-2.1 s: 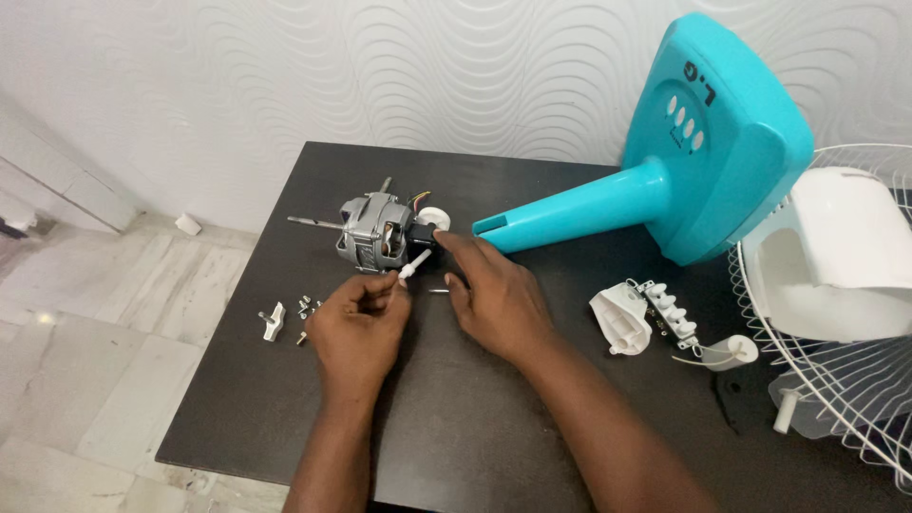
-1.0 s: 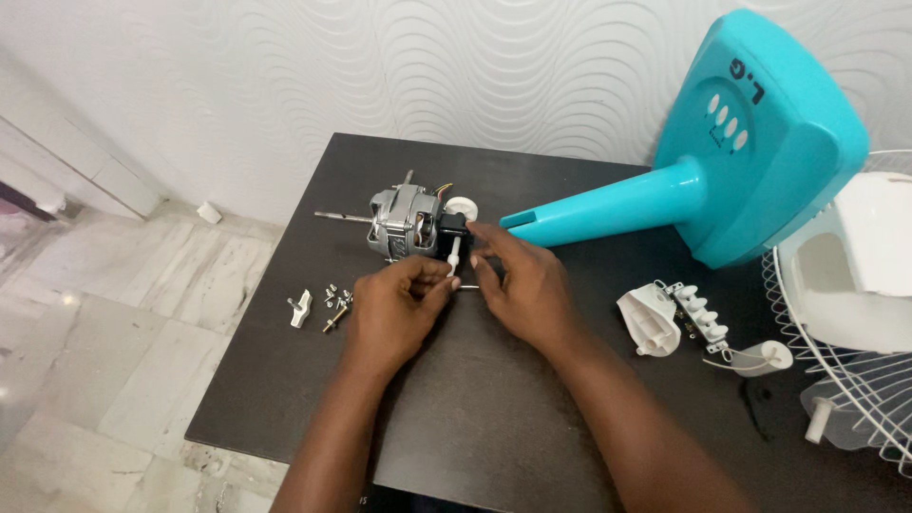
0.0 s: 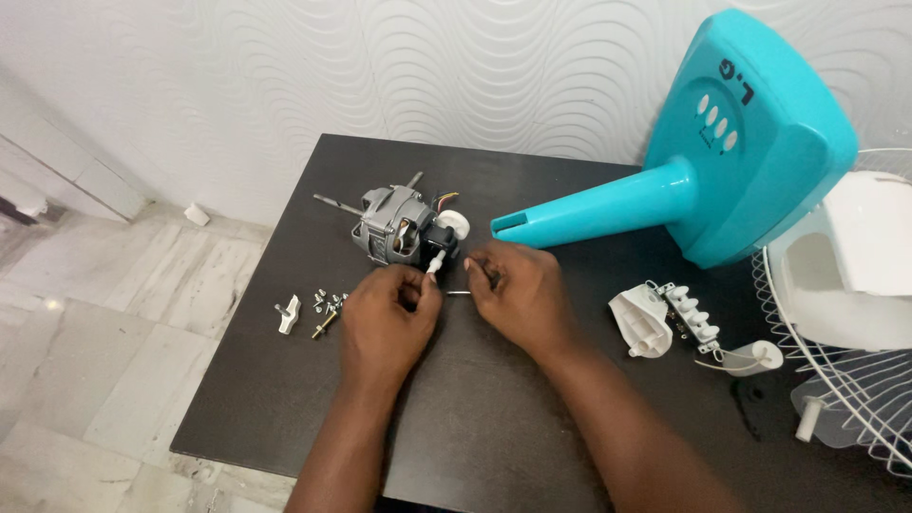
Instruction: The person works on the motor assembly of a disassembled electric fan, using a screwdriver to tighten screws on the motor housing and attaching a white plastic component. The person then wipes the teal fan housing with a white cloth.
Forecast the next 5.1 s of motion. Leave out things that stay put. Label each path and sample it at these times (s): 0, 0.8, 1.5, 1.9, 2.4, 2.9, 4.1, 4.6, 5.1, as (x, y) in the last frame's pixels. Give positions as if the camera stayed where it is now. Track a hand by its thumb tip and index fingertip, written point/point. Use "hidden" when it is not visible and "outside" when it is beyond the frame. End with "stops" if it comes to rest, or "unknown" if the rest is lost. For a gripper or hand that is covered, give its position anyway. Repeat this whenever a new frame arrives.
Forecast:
left hand: (430, 281)/(419, 284) (425, 287)/(412, 280) (430, 286)/(411, 283) (429, 282)/(418, 275) (430, 280)/(417, 272) (437, 290)/(423, 270) (467, 323)/(460, 304) (552, 382)/(549, 366) (667, 413)/(656, 401)
right hand: (469, 264)/(476, 259) (468, 264)/(475, 258) (466, 264)/(474, 254) (457, 274)/(461, 249) (455, 274)/(460, 252) (458, 266)/(466, 248) (469, 284)/(474, 270) (567, 353)/(567, 348) (674, 415)/(681, 385)

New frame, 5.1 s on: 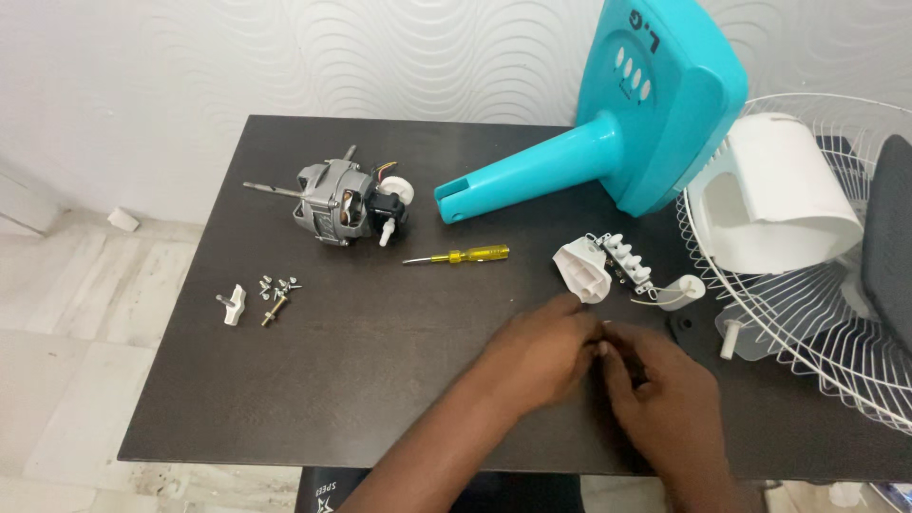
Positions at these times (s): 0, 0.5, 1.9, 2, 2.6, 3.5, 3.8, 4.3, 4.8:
black plastic gearbox cover: (684, 325) (680, 325) (397, 296) (389, 291) (384, 265) (383, 244) (381, 241) (374, 235) (370, 225)
left hand: (598, 349)/(589, 340) (614, 357)/(611, 340) (404, 318)/(391, 285) (395, 311)/(382, 270) (389, 288)/(368, 259) (364, 256)/(363, 254) (366, 260)/(361, 254) (368, 252)/(365, 250) (359, 244)/(361, 243)
right hand: (604, 350)/(609, 323) (663, 348)/(685, 338) (421, 337)/(417, 318) (409, 328)/(406, 313) (398, 296)/(396, 284) (411, 269)/(406, 232) (407, 275)/(401, 231) (398, 276)/(382, 233) (396, 280)/(381, 235)

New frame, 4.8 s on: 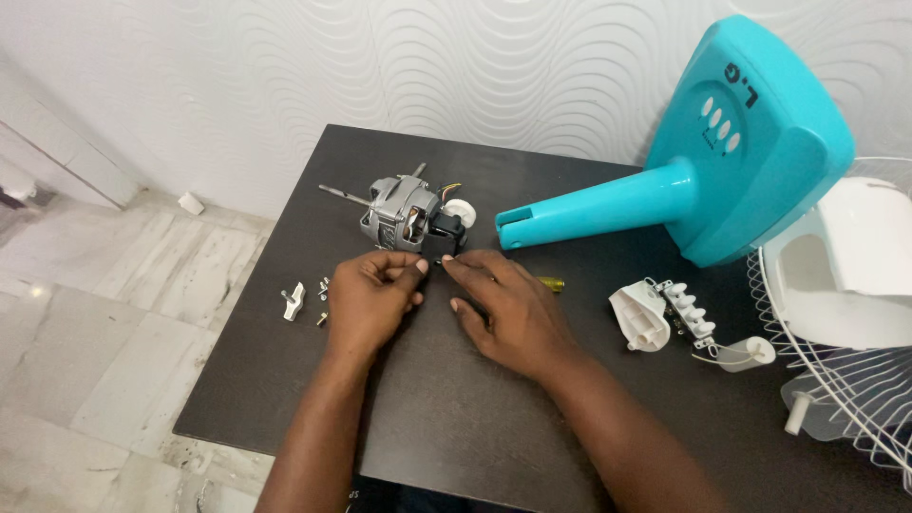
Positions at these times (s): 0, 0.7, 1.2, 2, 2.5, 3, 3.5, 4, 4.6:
left hand: (422, 264)/(423, 263) (430, 268)/(407, 278) (425, 264)/(386, 224) (426, 254)/(387, 198) (428, 250)/(388, 199) (430, 249)/(396, 192) (432, 251)/(395, 192) (399, 262)/(364, 206) (307, 305)/(304, 293)
right hand: (457, 305)/(447, 260) (456, 304)/(452, 255) (471, 281)/(471, 242) (463, 293)/(459, 243) (462, 295)/(458, 240) (462, 294)/(460, 241) (460, 294)/(456, 239) (460, 291)/(458, 243) (457, 293)/(455, 251)

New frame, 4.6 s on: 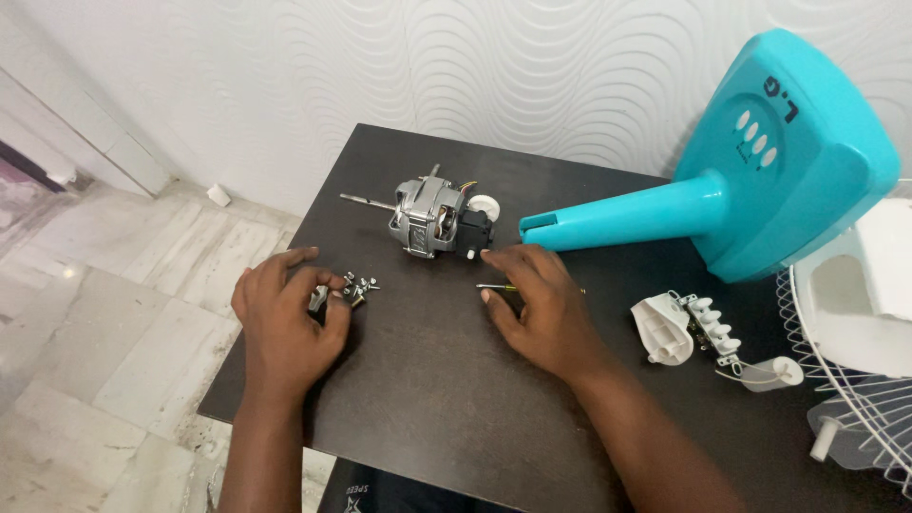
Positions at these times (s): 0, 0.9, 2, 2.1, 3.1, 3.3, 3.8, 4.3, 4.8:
small silver screw: hidden hidden hidden hidden (486, 280) (489, 279) (493, 264) stops
left hand: (334, 297)/(333, 285) (347, 288)/(338, 279) (481, 277)/(485, 267) (481, 276)/(482, 264) (482, 275)/(486, 259) (480, 278)/(487, 260) (449, 262)/(450, 194) (457, 256)/(462, 185) (477, 255)/(462, 195)
right hand: (484, 295)/(486, 253) (487, 294)/(487, 254) (487, 290)/(496, 272) (487, 287)/(496, 272) (486, 289)/(495, 273) (489, 287)/(494, 273) (492, 278)/(502, 265) stops

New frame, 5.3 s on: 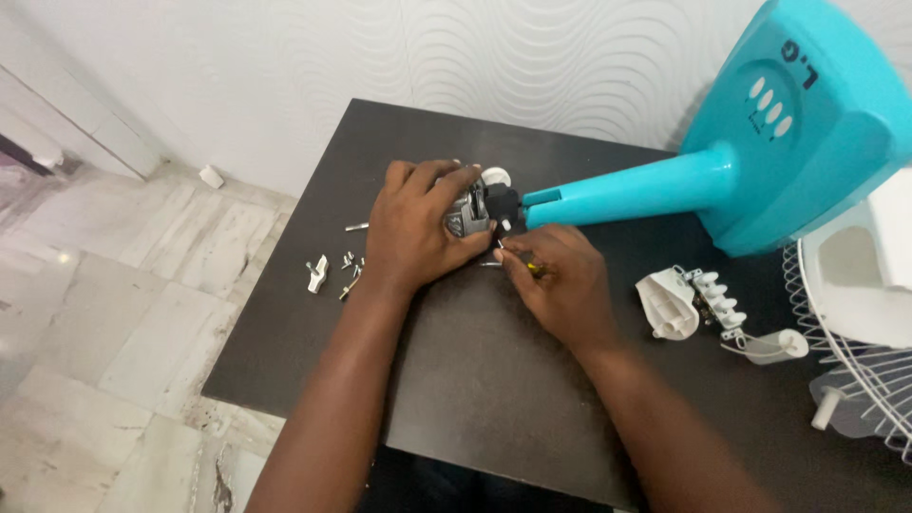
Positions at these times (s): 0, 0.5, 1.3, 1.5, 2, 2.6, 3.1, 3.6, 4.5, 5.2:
grey metal fan motor: (459, 208) (459, 214) (457, 212) (459, 211) (465, 215) (466, 218) (469, 219) (454, 207) (442, 198) (443, 195)
white plastic gear shaft: (506, 224) (506, 230) (504, 229) (508, 229) (516, 229) (515, 232) (518, 233) (503, 217) (489, 204) (490, 202)
black plastic gearbox cover: (503, 208) (501, 216) (502, 213) (503, 213) (509, 211) (508, 214) (511, 215) (496, 201) (481, 191) (482, 187)
yellow-handled screwdriver: (533, 266) (533, 266) (533, 266) (533, 266) (533, 266) (533, 266) (533, 266) (535, 262) (511, 250) (512, 251)
small silver screw: (500, 244) (501, 246) (498, 245) (497, 245) (505, 237) (504, 239) (506, 240) (491, 225) (477, 215) (478, 210)
left hand: (485, 229)/(475, 170) (486, 233)/(474, 174) (480, 236)/(470, 171) (484, 237)/(470, 172) (499, 242)/(475, 174) (505, 243)/(476, 178) (505, 242)/(479, 179) (481, 229)/(464, 169) (464, 219)/(443, 158) (466, 215)/(445, 157)

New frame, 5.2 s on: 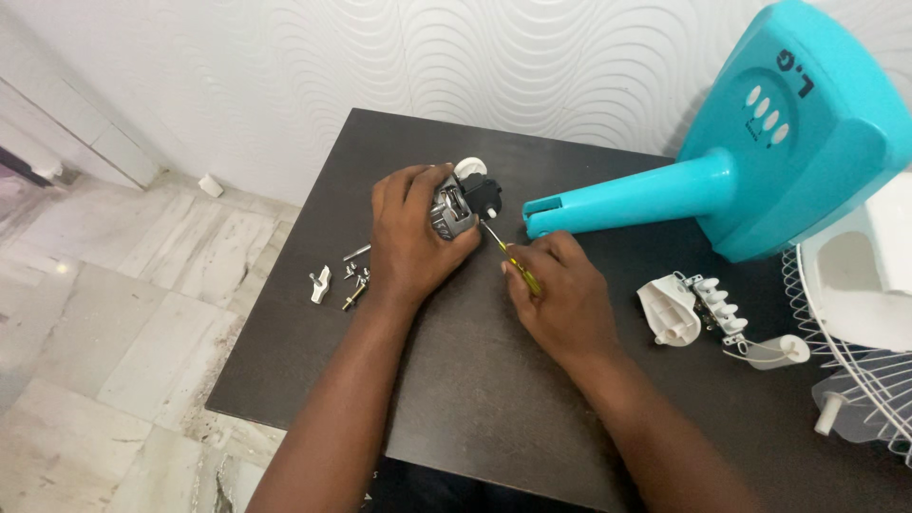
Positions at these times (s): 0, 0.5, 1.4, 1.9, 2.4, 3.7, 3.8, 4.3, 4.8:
right hand: (505, 268)/(511, 250) (512, 258)/(513, 241) (507, 252)/(524, 260) (512, 257)/(524, 245) (503, 260)/(523, 246) (509, 253)/(523, 237) stops

